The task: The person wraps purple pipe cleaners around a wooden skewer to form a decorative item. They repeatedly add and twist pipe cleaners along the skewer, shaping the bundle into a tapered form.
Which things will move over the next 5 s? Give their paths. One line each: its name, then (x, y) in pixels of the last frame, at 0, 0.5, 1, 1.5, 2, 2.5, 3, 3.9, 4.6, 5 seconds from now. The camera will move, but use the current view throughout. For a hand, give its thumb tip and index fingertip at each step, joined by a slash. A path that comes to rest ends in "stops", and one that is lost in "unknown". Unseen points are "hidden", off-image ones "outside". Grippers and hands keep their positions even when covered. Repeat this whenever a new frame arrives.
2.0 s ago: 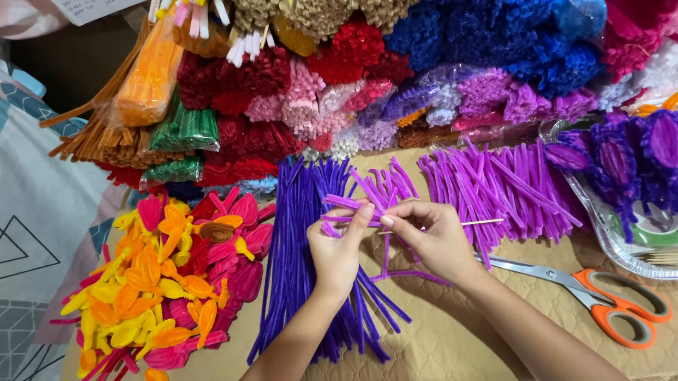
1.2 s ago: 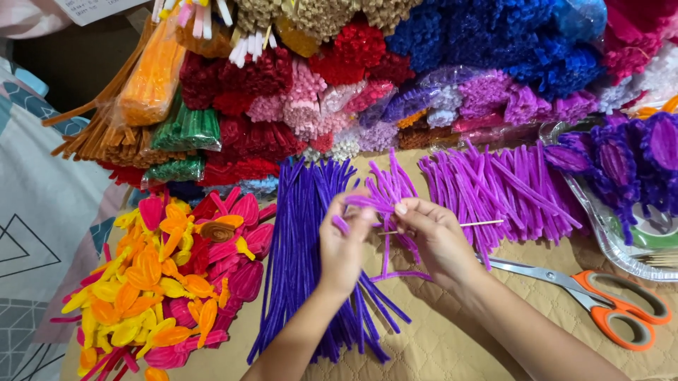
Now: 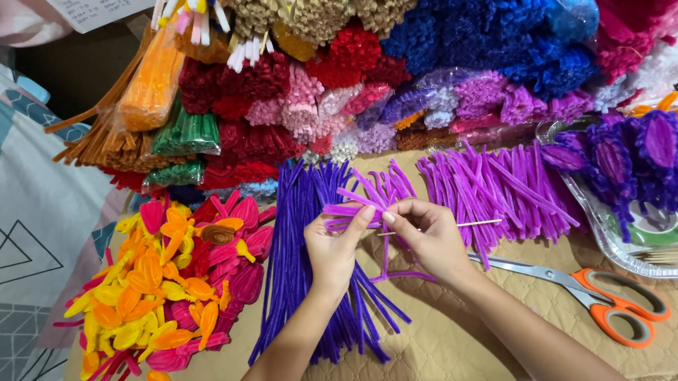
magenta pipe cleaner bundle: (362, 210) (362, 209) (361, 248) (369, 256) (262, 185) (273, 182) (299, 181) (358, 206) (364, 214) (323, 208)
dark purple pipe cleaner: hidden hidden hidden hidden hidden (398, 257) (379, 202) (414, 234) (401, 242) (385, 210)
left hand: (379, 210)/(369, 204) (375, 211)/(365, 209) (376, 267)/(377, 249) (389, 269)/(368, 299) (278, 173)/(296, 157) (288, 170)/(307, 152) (308, 160)/(321, 144) (377, 192)/(388, 179) (391, 197)/(401, 189) (339, 186)/(341, 190)
right hand: (385, 216)/(382, 217) (383, 219)/(381, 219) (380, 243)/(379, 246) (382, 247)/(384, 244) (313, 238)/(322, 239) (368, 209)/(370, 213) (398, 217)/(392, 219) (413, 188)/(412, 173) (393, 210)/(405, 197) (375, 232)/(384, 191)

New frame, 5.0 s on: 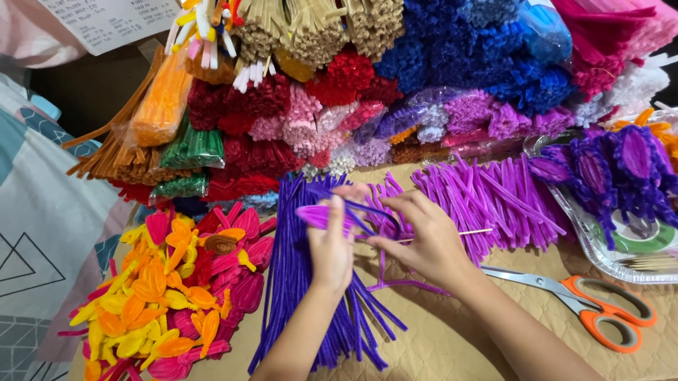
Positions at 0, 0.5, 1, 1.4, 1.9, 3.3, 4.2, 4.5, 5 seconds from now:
magenta pipe cleaner bundle: (323, 218) (299, 219) (302, 214) (352, 220) (337, 217) (364, 233) (385, 257) (381, 260) (378, 250)
dark purple pipe cleaner: (381, 220) (356, 217) (348, 216) (388, 212) (363, 228) (426, 299) (408, 326) (409, 324) (387, 247)
left hand: (338, 197)/(340, 201) (303, 195)/(311, 182) (310, 190)/(320, 179) (371, 217)/(377, 205) (357, 205)/(373, 197) (386, 238)/(400, 233) (403, 262)/(397, 280) (393, 257)/(391, 273) (380, 256)/(382, 268)
right hand: (372, 241)/(381, 202) (375, 232)/(377, 217) (370, 238)/(370, 237) (386, 229)/(383, 227) (389, 238)/(388, 230) (387, 262)/(393, 279) (391, 247)/(392, 247) (389, 251)/(388, 251) (468, 177)/(465, 180)

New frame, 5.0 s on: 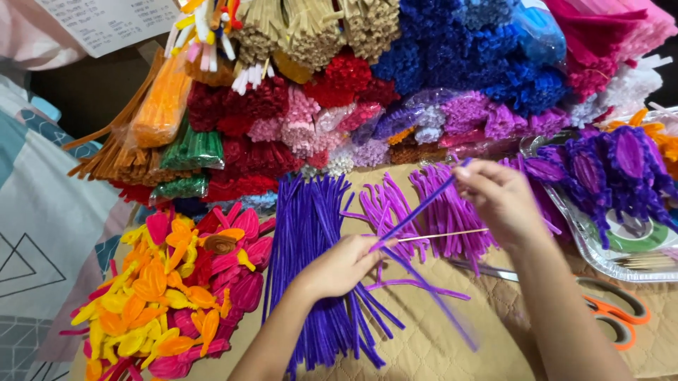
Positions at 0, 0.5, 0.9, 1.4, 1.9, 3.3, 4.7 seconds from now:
magenta pipe cleaner bundle: (377, 250) (383, 252) (383, 268) (366, 282) (367, 279) (381, 291) (367, 249)
dark purple pipe cleaner: (387, 247) (398, 249) (388, 266) (376, 265) (399, 243) (402, 286) (371, 222)
left hand: (379, 256)/(382, 268) (381, 259)/(377, 270) (378, 274)/(369, 283) (383, 275)/(383, 270) (379, 259)/(375, 265) (396, 292)/(390, 289) (371, 234)/(371, 229)
right hand: (466, 177)/(464, 181) (393, 260)/(385, 238) (395, 270)/(390, 264) (396, 267)/(398, 267) (409, 268)/(409, 260) (407, 291)/(406, 289) (454, 210)/(439, 201)

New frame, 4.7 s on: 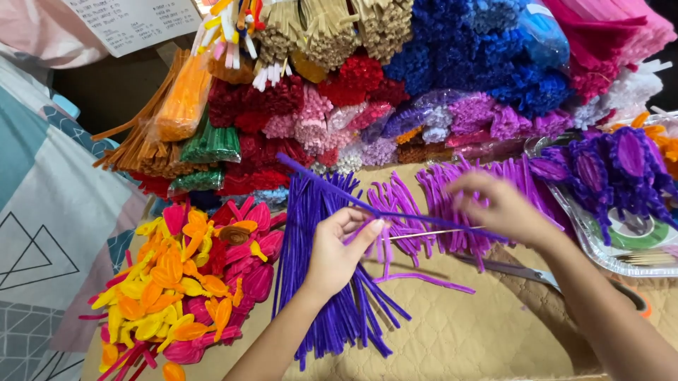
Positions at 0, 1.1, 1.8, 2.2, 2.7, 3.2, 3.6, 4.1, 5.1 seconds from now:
magenta pipe cleaner bundle: (375, 239) (404, 254) (370, 241) (357, 226) (357, 225) (362, 226) (378, 232) (382, 234) (390, 250)
dark purple pipe cleaner: (379, 214) (412, 221) (375, 218) (355, 195) (356, 196) (365, 199) (375, 199) (377, 200) (382, 213)
wooden skewer: (434, 232) (390, 221) (365, 218) (355, 195) (350, 197) (356, 200) (374, 200) (374, 202) (381, 215)
left hand: (379, 225)/(379, 220) (406, 218)/(403, 228) (376, 225)/(375, 229) (351, 191)/(353, 205) (345, 194)/(349, 205) (360, 203)/(358, 210) (369, 201)/(370, 211) (370, 205)/(371, 217) (376, 213)/(382, 225)
right hand: (459, 204)/(445, 196) (440, 225)/(428, 218) (451, 230)/(430, 240) (415, 239)/(409, 245) (422, 236)/(409, 236) (428, 230)/(416, 230) (420, 228)/(412, 224) (428, 227)/(421, 222) (424, 223)/(418, 223)

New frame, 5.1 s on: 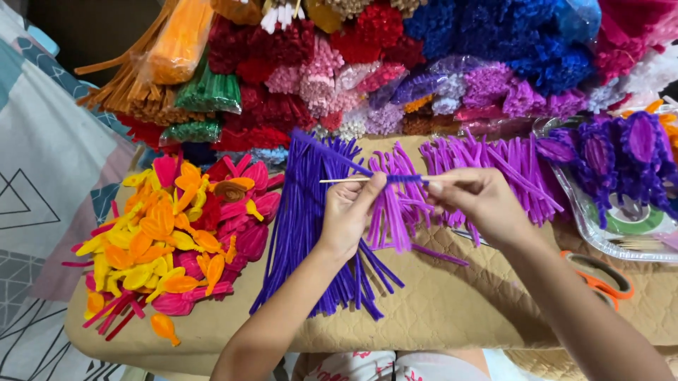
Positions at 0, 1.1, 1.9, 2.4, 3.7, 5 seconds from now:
magenta pipe cleaner bundle: (392, 217) (402, 227) (402, 224) (409, 222) (408, 236) (407, 249)
dark purple pipe cleaner: (388, 179) (398, 193) (413, 200) (418, 194) (396, 220) (396, 232)
wooden skewer: (387, 181) (398, 193) (407, 200) (410, 193) (384, 225) (388, 236)
left hand: (381, 178)/(386, 191) (391, 198)/(395, 195) (415, 217)/(396, 178) (394, 213)/(367, 172) (379, 191)/(373, 186) (374, 209)/(371, 203)
right hand: (431, 191)/(424, 191) (449, 199)/(469, 233) (416, 212)/(411, 202) (420, 206)/(412, 204) (413, 227)/(404, 228) (417, 236)/(405, 234)

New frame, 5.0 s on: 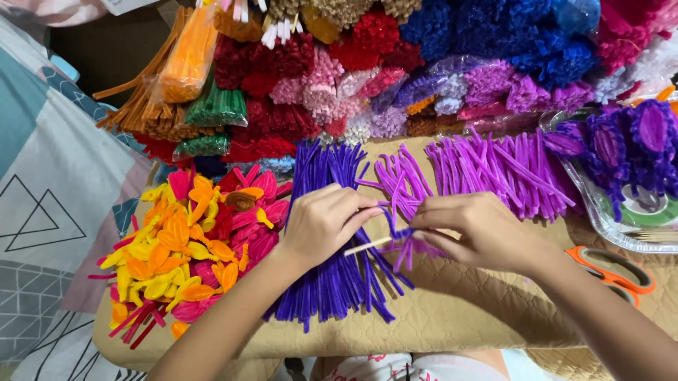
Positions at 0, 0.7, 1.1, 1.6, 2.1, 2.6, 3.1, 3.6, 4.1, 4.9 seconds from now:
magenta pipe cleaner bundle: (414, 249) (423, 228) (420, 233) (419, 237) (418, 238) (407, 204) (388, 228) (342, 212) (399, 241) (414, 247)
dark purple pipe cleaner: (403, 233) (418, 207) (418, 210) (421, 210) (415, 224) (403, 179) (388, 200) (319, 184) (394, 210) (401, 225)
wooden skewer: (394, 237) (414, 207) (415, 210) (416, 209) (411, 226) (405, 179) (389, 199) (439, 198) (412, 203) (412, 203)
left hand: (380, 211)/(377, 206) (390, 240)/(392, 236) (387, 234)/(387, 231) (391, 229)/(388, 227) (386, 220)/(388, 219) (398, 200)/(388, 186) (392, 201)/(389, 202) (337, 186)/(335, 175) (410, 229)/(397, 197) (408, 243)/(385, 190)
right hand: (422, 236)/(411, 234) (436, 210)/(423, 208) (435, 212)/(421, 211) (437, 216)/(421, 211) (436, 222)/(426, 224) (419, 187)/(415, 174) (442, 199)/(434, 203) (481, 204)/(474, 194) (411, 244)/(409, 248) (407, 236)/(405, 232)

